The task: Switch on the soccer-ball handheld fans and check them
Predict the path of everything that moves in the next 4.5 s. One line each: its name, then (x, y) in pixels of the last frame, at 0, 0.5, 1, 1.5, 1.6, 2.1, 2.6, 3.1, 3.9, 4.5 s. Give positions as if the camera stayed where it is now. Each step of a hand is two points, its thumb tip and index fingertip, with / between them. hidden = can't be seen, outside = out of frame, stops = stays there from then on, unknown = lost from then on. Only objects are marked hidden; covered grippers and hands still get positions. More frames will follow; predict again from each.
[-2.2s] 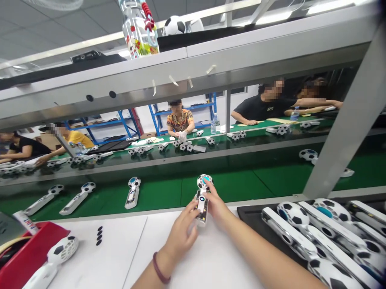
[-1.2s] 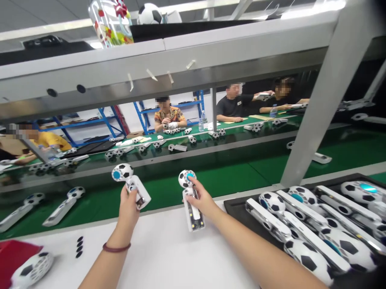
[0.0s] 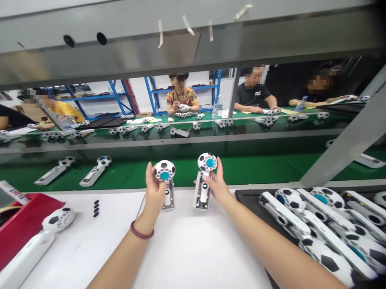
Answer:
soccer-ball handheld fan: (166, 185) (172, 188) (188, 194) (180, 187) (175, 186) (167, 182) (177, 186) stops
left hand: (165, 179)/(149, 163) (170, 181)/(157, 165) (188, 191)/(186, 174) (183, 187)/(182, 180) (176, 178)/(179, 177) (168, 178)/(164, 172) (182, 195)/(181, 185) stops
right hand: (204, 176)/(218, 159) (210, 171)/(213, 161) (203, 177)/(209, 163) (210, 171)/(215, 161) (209, 172)/(216, 162) (201, 180)/(204, 166) (196, 186)/(199, 177) (197, 188)/(200, 173) (198, 186)/(201, 173) (198, 191)/(200, 173)

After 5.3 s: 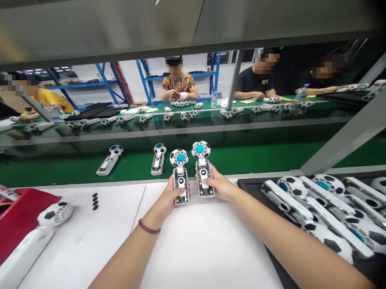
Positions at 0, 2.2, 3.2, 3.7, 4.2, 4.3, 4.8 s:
soccer-ball handheld fan: (203, 169) (242, 139) stops
soccer-ball handheld fan: (180, 176) (183, 148) stops
soccer-ball handheld fan: (159, 159) (159, 159) (206, 158) (206, 166) (202, 162) (201, 164) (211, 162)
soccer-ball handheld fan: (110, 160) (138, 158) (161, 159) (158, 161) (177, 167) (178, 167) (180, 166)
left hand: (187, 188)/(181, 174) (141, 156)/(137, 154) (163, 150)/(143, 136) (160, 153)/(151, 138) (183, 170)/(160, 154) (185, 176)/(173, 159) (185, 179)/(180, 168)
right hand: (202, 182)/(202, 163) (199, 149)/(207, 137) (203, 155)/(213, 142) (203, 159)/(205, 144) (199, 166)/(214, 141) (197, 170)/(205, 146) (206, 156)/(219, 140)

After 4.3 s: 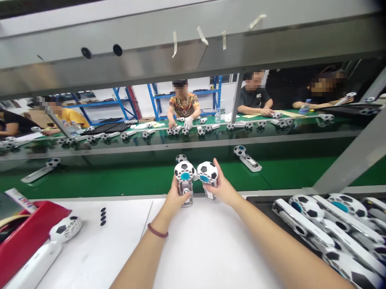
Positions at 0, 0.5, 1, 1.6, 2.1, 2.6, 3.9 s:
soccer-ball handheld fan: (209, 180) (219, 179) (220, 179) (212, 178) (210, 181) (210, 181) (206, 183)
soccer-ball handheld fan: (185, 182) (187, 181) (183, 181) (174, 180) (182, 181) stops
left hand: (193, 193)/(180, 174) (193, 195)/(188, 183) (191, 193)/(185, 183) (181, 186)/(178, 181) (188, 191)/(184, 181) stops
right hand: (204, 186)/(212, 162) (213, 172)/(225, 156) (216, 176)/(223, 160) (206, 184)/(207, 178) (208, 191)/(207, 179) (208, 191)/(207, 170) (207, 193)/(204, 170)

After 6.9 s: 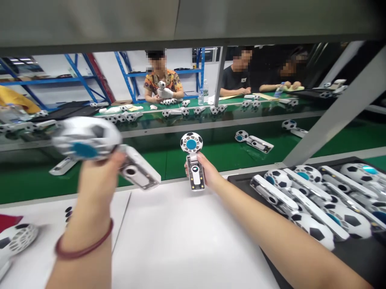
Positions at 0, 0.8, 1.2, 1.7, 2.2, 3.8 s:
soccer-ball handheld fan: (194, 161) (186, 161) (188, 164) (189, 166) (189, 166) hidden
soccer-ball handheld fan: (112, 153) (277, 135) stops
left hand: (137, 153)/(131, 152) (189, 186)/(182, 149) (197, 189)/(184, 149) (198, 192)/(184, 151) (197, 194)/(183, 150) outside/(155, 247)
right hand: (197, 155)/(192, 154) (193, 148)/(182, 149) (196, 150)/(179, 149) (196, 150)/(180, 155) (197, 151)/(180, 155) (162, 245)/(154, 211)

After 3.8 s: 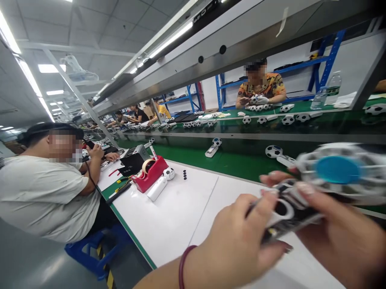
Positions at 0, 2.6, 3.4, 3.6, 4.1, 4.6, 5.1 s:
soccer-ball handheld fan: (314, 193) (212, 157) stops
soccer-ball handheld fan: (213, 147) (270, 138) (341, 146) (337, 152) (324, 171) (322, 170) (369, 189)
left hand: (289, 257)/(270, 190) (259, 152)/(265, 149) (328, 179)/(331, 152) (356, 177)/(310, 142) (361, 184)/(317, 147) (348, 186)/(318, 151) (370, 221)/(346, 172)

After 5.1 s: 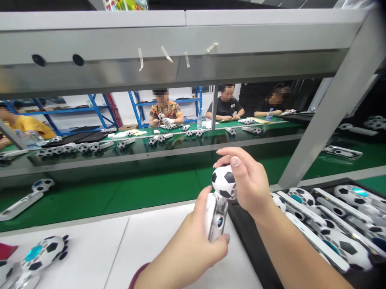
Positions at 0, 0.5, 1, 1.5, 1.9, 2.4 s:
soccer-ball handheld fan: (220, 201) (175, 183) (170, 180) (173, 180) (175, 182) (210, 204)
left hand: (224, 233)/(210, 189) (184, 201)/(175, 167) (180, 200)/(167, 166) (184, 207)/(170, 167) (186, 210)/(172, 167) (214, 243)/(200, 179)
right hand: (232, 157)/(219, 155) (197, 189)/(193, 157) (172, 227)/(178, 166) (173, 228)/(181, 168) (174, 232)/(183, 166) (209, 185)/(194, 172)

